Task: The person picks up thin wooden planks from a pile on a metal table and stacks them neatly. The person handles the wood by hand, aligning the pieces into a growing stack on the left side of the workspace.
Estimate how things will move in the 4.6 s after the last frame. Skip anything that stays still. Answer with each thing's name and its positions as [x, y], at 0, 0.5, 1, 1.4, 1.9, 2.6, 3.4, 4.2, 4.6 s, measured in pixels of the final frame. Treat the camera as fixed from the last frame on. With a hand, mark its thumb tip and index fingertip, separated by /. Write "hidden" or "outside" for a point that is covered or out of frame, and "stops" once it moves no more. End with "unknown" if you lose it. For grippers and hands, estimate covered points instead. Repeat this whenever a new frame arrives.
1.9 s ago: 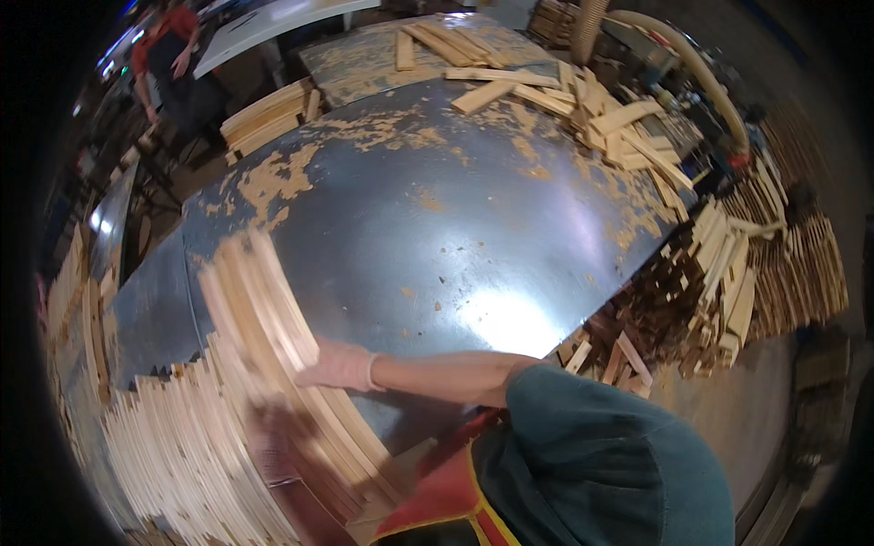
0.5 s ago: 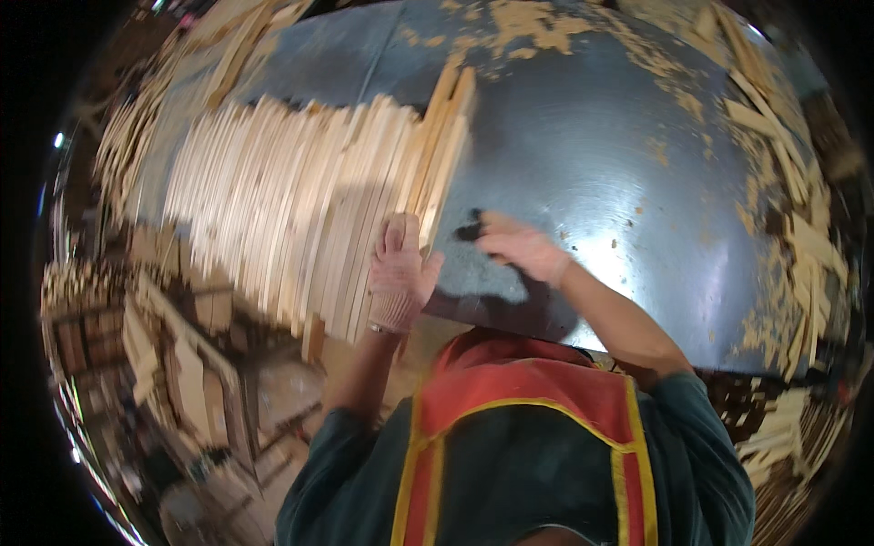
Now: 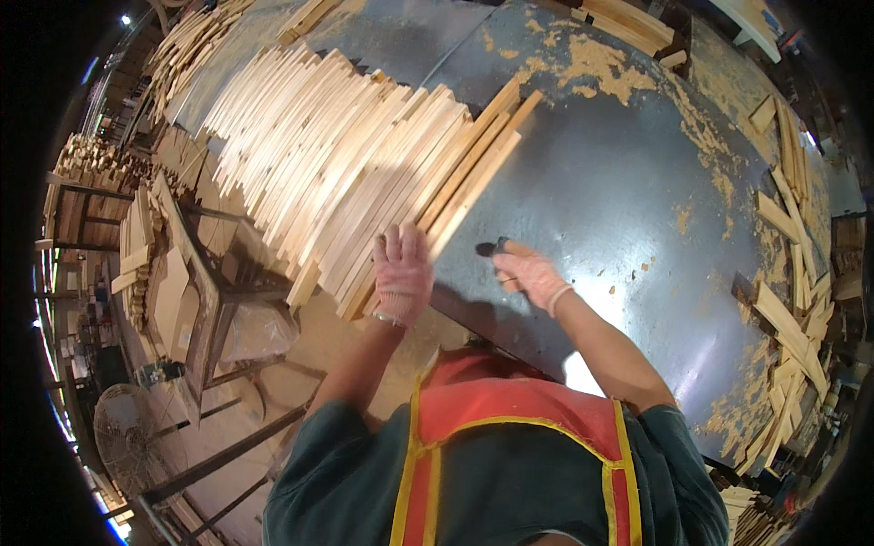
bundle of long wooden planks: [457, 184] [465, 187] [465, 187] [482, 161] [365, 140] [359, 173] stops
knotted wooden plank: hidden [469, 225] [496, 245] [509, 248] [713, 256] [754, 285] [690, 304] [606, 246] [472, 198]
smooth wooden plank: hidden hidden hidden hidden hidden [786, 352] [681, 338] [799, 329] [799, 329]
left hand: [430, 270]/[420, 230] [427, 238]/[408, 203] [444, 237]/[421, 195] [443, 239]/[441, 200] [332, 202]/[334, 168] [673, 239]/[695, 199] [618, 302]/[607, 302] [525, 301]/[521, 258] [418, 247]/[402, 207]
right hand: [496, 256]/[498, 249] [457, 217]/[462, 225] [496, 234]/[504, 243] [502, 241]/[507, 249] [451, 248]/[457, 237] [772, 343]/[766, 341] [660, 351]/[649, 346] [635, 310]/[629, 297] [758, 367]/[763, 377]

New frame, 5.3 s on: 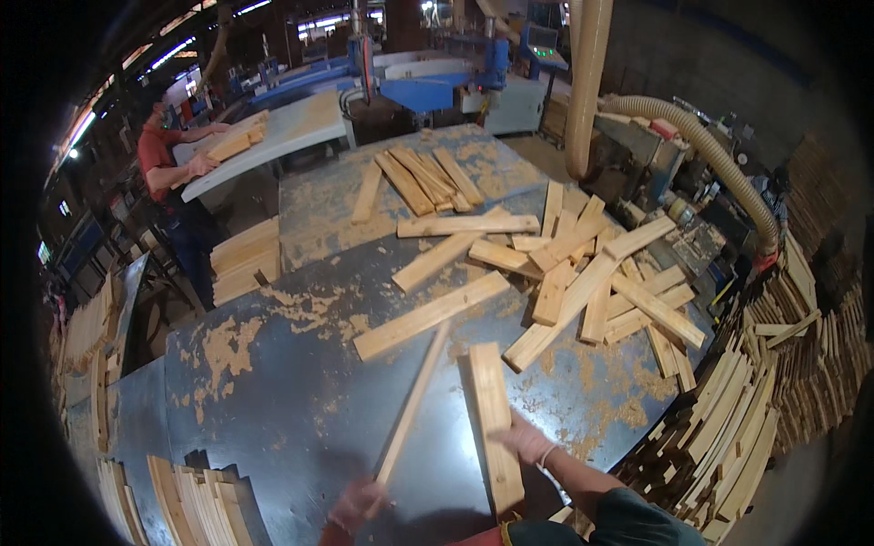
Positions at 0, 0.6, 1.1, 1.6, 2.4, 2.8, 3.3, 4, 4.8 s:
cracked wooden plank: [414, 403] [225, 528] [307, 496] [387, 172] hidden hidden hidden hidden hidden
light wooden plank: [494, 423] [293, 533] [531, 320] [531, 320] [439, 430] [370, 450] [338, 501] [271, 501] hidden
few overlapping wooden planks: hidden hidden hidden [562, 325] [557, 351] [434, 459] hidden hidden hidden
left hand: [389, 485]/[390, 482] outside outside [384, 254]/[367, 231] [518, 426]/[517, 402] [391, 426]/[384, 415] [348, 533]/[321, 499] outside/[273, 542] [427, 254]/[409, 241]
right hand: [497, 432]/[496, 413] [296, 529]/[295, 508] [368, 511]/[368, 495] [587, 367]/[588, 361] [561, 323]/[562, 325] [427, 461]/[440, 451] [374, 522]/[373, 530] [435, 468]/[434, 464] [686, 312]/[694, 322]

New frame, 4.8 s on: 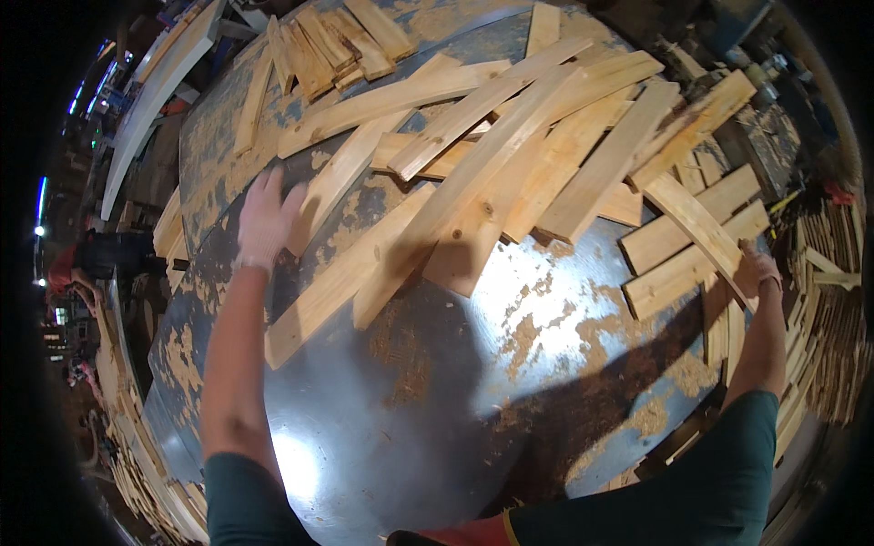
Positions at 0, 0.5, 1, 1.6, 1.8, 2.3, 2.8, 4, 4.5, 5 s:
heap of loose wooden planks: [526, 171] [518, 192] [420, 343] [289, 533] stops
thin pale wooden plank: hidden hidden [321, 349] [260, 515] [267, 537] outside outside hidden hidden hidden
bark-edged wooden plank: [694, 127] [694, 127] [496, 191] [280, 471] [288, 499] [127, 353] hidden hidden hidden hidden
wide pale wooden plank: hidden hidden [446, 393] [348, 521] [348, 521] [334, 508] [274, 476] [298, 537] outside outside
small bunch of flat planks: hidden hidden hidden [238, 449] [238, 449] [238, 449] [259, 455] [282, 507] [270, 472] [276, 461]
golden wooden plank: hidden hidden hidden [341, 543] [341, 543] [341, 543] [341, 543] [341, 543] [356, 509] [357, 534]
left hand: [300, 189]/[277, 172] [406, 132]/[379, 106] [333, 413]/[320, 374] [305, 518]/[293, 504] [293, 529]/[270, 521] outside/[348, 525] [310, 492]/[276, 477] outside [373, 535]/[335, 520] outside/[338, 542]
right hand: [745, 230]/[750, 240] [708, 169]/[697, 170] [544, 233]/[550, 181] [405, 473]/[388, 438] [385, 496]/[385, 455] [169, 380]/[171, 289] [282, 446]/[266, 412] [315, 535]/[295, 523] [306, 473]/[276, 437] [279, 468]/[283, 436]

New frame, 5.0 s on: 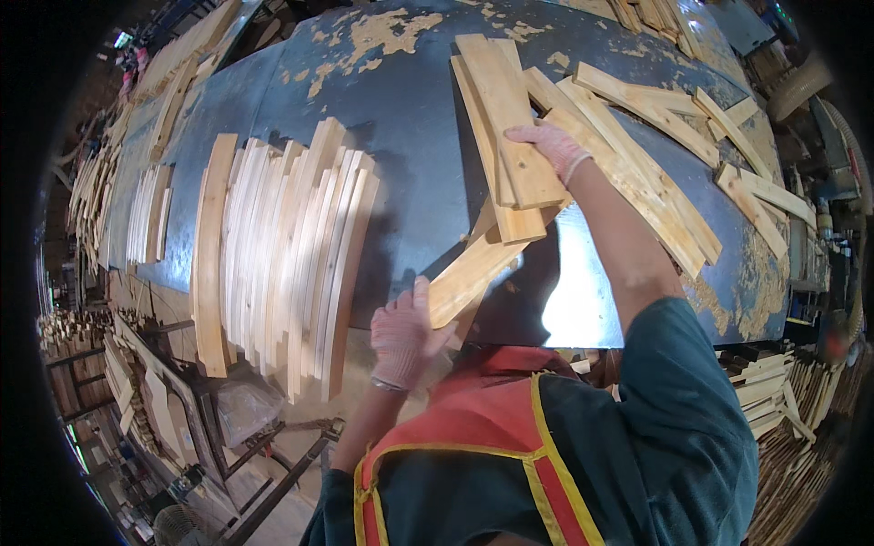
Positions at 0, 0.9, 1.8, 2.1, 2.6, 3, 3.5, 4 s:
small bunch of flat planks: [503, 130] [388, 234] [375, 221] [380, 228] hidden hidden hidden hidden
golden wooden plank: [471, 273] [358, 248] hidden hidden hidden hidden hidden hidden
handful of wooden planks: hidden [584, 191] [598, 149] [571, 189] [407, 292] [424, 267] [406, 241] [462, 244]
left hand: [449, 327]/[417, 280] [379, 319]/[341, 292] [359, 311]/[326, 276] [363, 310]/[344, 274] [374, 339]/[334, 309] [413, 344]/[386, 304] [461, 336]/[450, 310] [401, 333]/[398, 302]
right hand: [510, 133]/[509, 127] [387, 279]/[391, 260] [632, 210]/[641, 166] [575, 206]/[566, 189] [432, 287]/[442, 272] [459, 260]/[498, 216] [428, 287]/[452, 224] [479, 254]/[502, 206]

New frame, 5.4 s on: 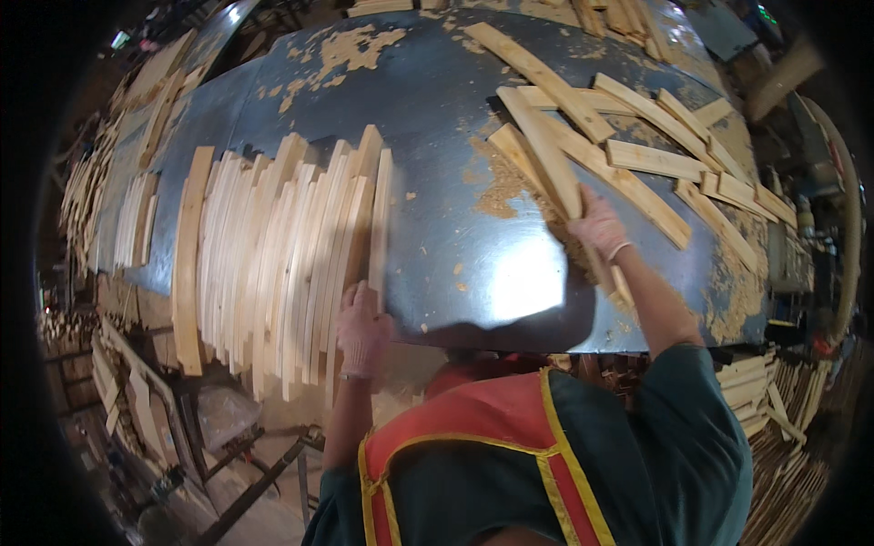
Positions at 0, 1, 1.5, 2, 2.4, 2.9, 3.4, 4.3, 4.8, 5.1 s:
slim wooden plank: [557, 177] [365, 245] [365, 245] hidden hidden hidden hidden hidden hidden hidden
orange knotted plank: [539, 79] [543, 93] [497, 184] [378, 236] hidden hidden hidden hidden hidden hidden
pair of knotted planks: hidden [562, 214] [570, 202] [504, 233] [470, 124] stops
pale flat plank: hidden hidden [651, 160] [651, 160] [651, 160] [598, 137] [577, 153] [408, 237] hidden hidden
cream wooden plank: hidden hidden hidden hidden hidden hidden [633, 265] [583, 297] [566, 230] [424, 238]
long light plank: hidden hidden hidden hidden hidden hidden hidden [738, 257] [739, 300] [756, 407]
left hand: [376, 316]/[361, 279] [504, 258]/[483, 233] [487, 252]/[482, 239] [372, 319]/[353, 291] [382, 291]/[357, 260] [373, 309]/[354, 273] [410, 294]/[389, 257] [513, 326]/[522, 272] [512, 298]/[518, 269] [391, 292]/[376, 249]
right hand: [570, 226]/[585, 185] [575, 145]/[567, 139] [618, 237]/[623, 205] [503, 286]/[523, 244] [476, 263]/[465, 231] [638, 186]/[639, 140] [586, 215]/[594, 175] [653, 255]/[666, 247] [701, 321]/[718, 327] [726, 418]/[728, 423]

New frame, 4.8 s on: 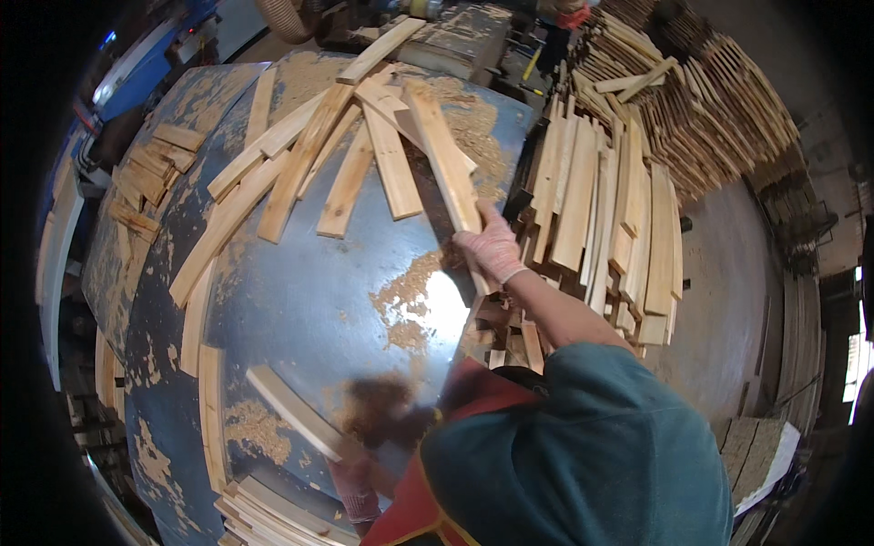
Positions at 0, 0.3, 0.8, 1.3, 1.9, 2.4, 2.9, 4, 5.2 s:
pair of knotted planks: [212, 416] [212, 416] [212, 416] [212, 416] [212, 416] [212, 416] [212, 416] [301, 491] hidden
cream wooden plank: [298, 414] [294, 514] [296, 513] [320, 520] hidden hidden hidden hidden hidden
long light plank: [448, 177] [608, 169] hidden hidden hidden hidden hidden hidden hidden
brown streaked plank: [303, 161] [303, 161] [303, 161] [271, 213] [218, 308] [289, 469] [282, 505] hidden hidden
long smooth plank: [225, 225] [225, 225] [225, 225] [225, 225] [225, 225] [225, 225] [208, 287] hidden hidden
bunch of short pale planks: hidden hidden hidden hidden hidden [317, 158] [317, 158] [317, 158] [317, 212]
left hand: [361, 456]/[339, 436] [339, 532]/[304, 532] [345, 506]/[309, 503] [346, 460]/[313, 462] [344, 453]/[314, 459] [330, 491]/[298, 502] [341, 521]/[317, 525] [347, 513]/[315, 519] [351, 314]/[309, 299]
right hand: [458, 235]/[480, 202] [602, 215]/[613, 204] [369, 193]/[371, 187] [292, 218]/[299, 216] [264, 261]/[234, 247] [313, 465]/[320, 458] [211, 281]/[192, 278] [345, 496]/[341, 488] [361, 196]/[364, 191]

